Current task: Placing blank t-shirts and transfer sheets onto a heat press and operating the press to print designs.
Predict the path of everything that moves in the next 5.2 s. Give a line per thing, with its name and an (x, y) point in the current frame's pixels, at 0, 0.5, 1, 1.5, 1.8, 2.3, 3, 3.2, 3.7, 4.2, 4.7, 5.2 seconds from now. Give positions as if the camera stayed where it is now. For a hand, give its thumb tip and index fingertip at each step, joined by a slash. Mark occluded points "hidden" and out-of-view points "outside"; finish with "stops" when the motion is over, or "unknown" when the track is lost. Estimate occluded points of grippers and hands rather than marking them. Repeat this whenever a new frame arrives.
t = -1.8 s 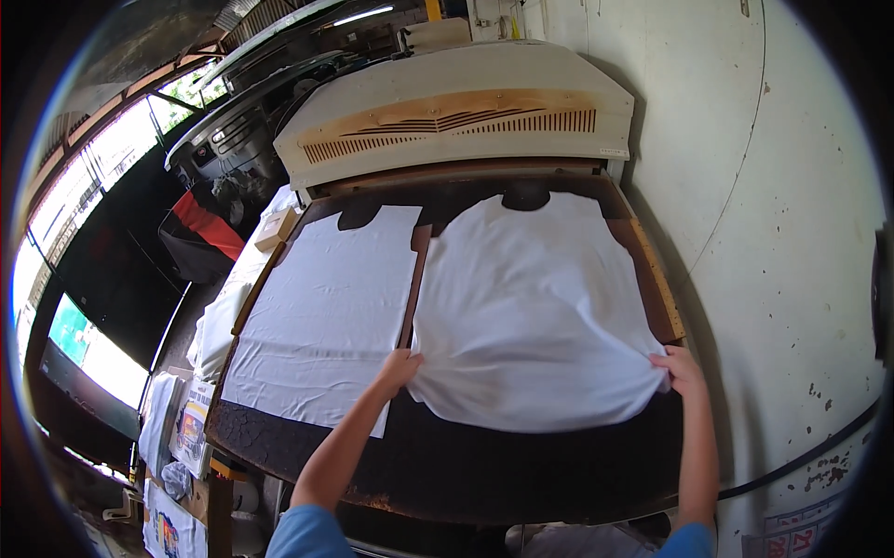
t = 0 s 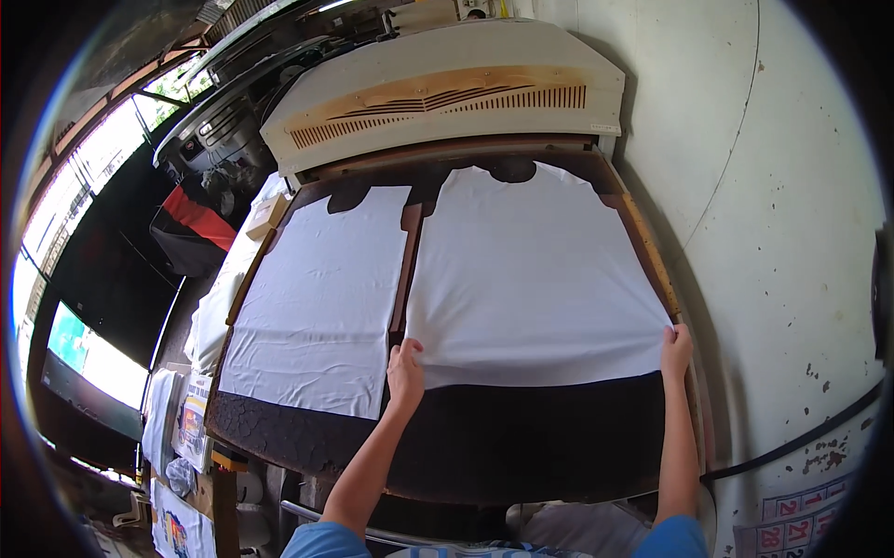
printed transfer sheet: (194, 420) (194, 420) (194, 420) (190, 419) (206, 417) (160, 415) (269, 268) (315, 261) (324, 272) (316, 272) stops
left hand: (409, 354)/(410, 343) (411, 387)/(411, 382) (378, 408)/(380, 401) (199, 448)/(196, 446) (220, 454)/(217, 452) (131, 385)/(133, 384) (231, 308)/(236, 311) (276, 302)/(280, 305) (278, 310)/(282, 305) (274, 313)/(276, 310) (216, 430)/(213, 428) (216, 449)/(215, 444)
right hand: (665, 329)/(668, 334) (672, 357)/(678, 358) (678, 353)/(683, 339) (501, 365)/(499, 350) (308, 408)/(306, 402) (192, 426)/(198, 434) (297, 305)/(315, 278) (342, 299)/(362, 277) (380, 304)/(392, 290) (381, 304)/(383, 295) (400, 362)/(408, 352) (273, 425)/(276, 418)

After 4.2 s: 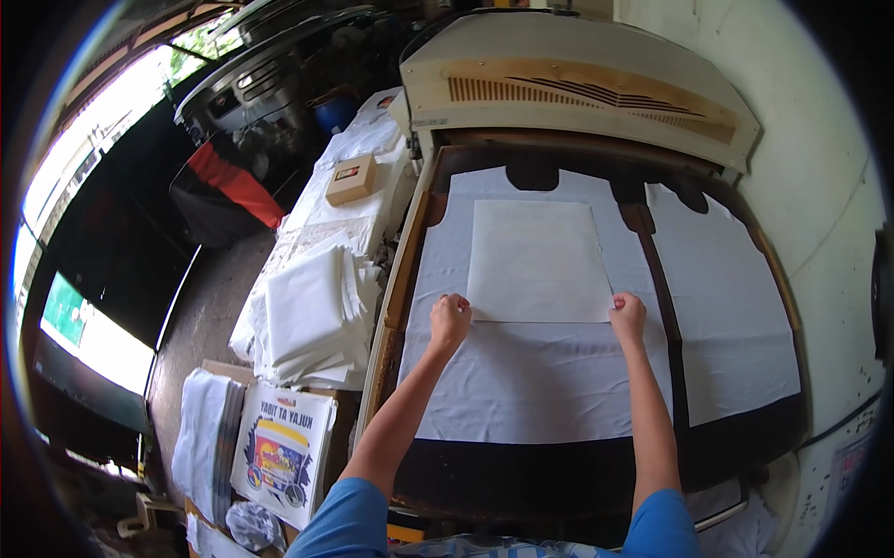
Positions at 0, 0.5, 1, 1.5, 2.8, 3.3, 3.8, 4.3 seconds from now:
printed transfer sheet: (281, 449) (286, 441) (293, 435) (315, 492) (837, 253) (730, 274) (721, 278) (727, 282)
left hand: (464, 308)/(465, 303) (319, 461)/(311, 457) (312, 482)/(310, 475) (363, 555)/(352, 544) (801, 276)/(812, 247) (701, 307)/(694, 292) (687, 310)/(680, 296) (691, 318)/(686, 305)
right hand: (617, 308)/(618, 299) (681, 373)/(682, 363) (603, 474)/(601, 464) (498, 551)/(483, 540) (857, 304)/(855, 294) (765, 318)/(763, 310) stops

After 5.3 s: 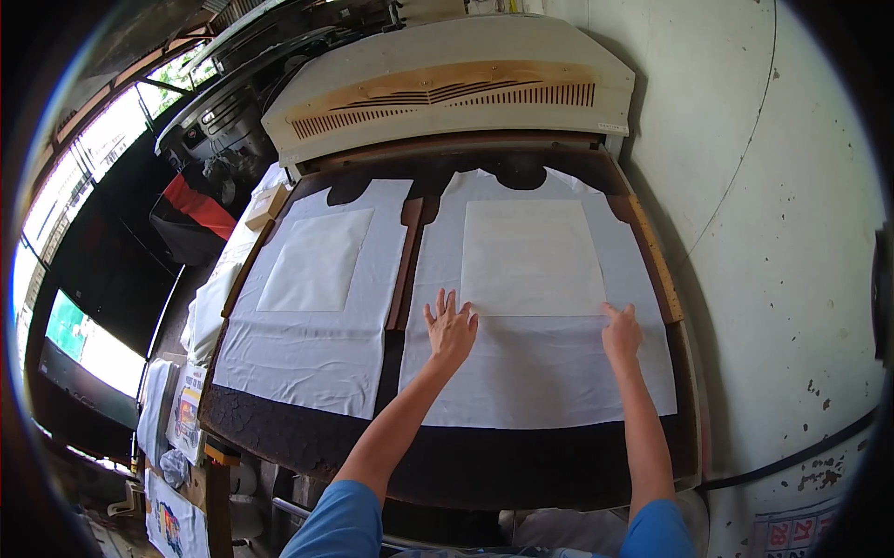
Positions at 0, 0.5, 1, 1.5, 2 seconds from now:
left hand: (474, 318)/(468, 306) (471, 317)/(466, 297) (396, 481)/(402, 470) (323, 495)/(325, 487) (324, 478)/(327, 470)
right hand: (615, 324)/(607, 306) (616, 324)/(610, 303) (560, 467)/(555, 456) (467, 527)/(468, 522) (468, 511)/(472, 514)

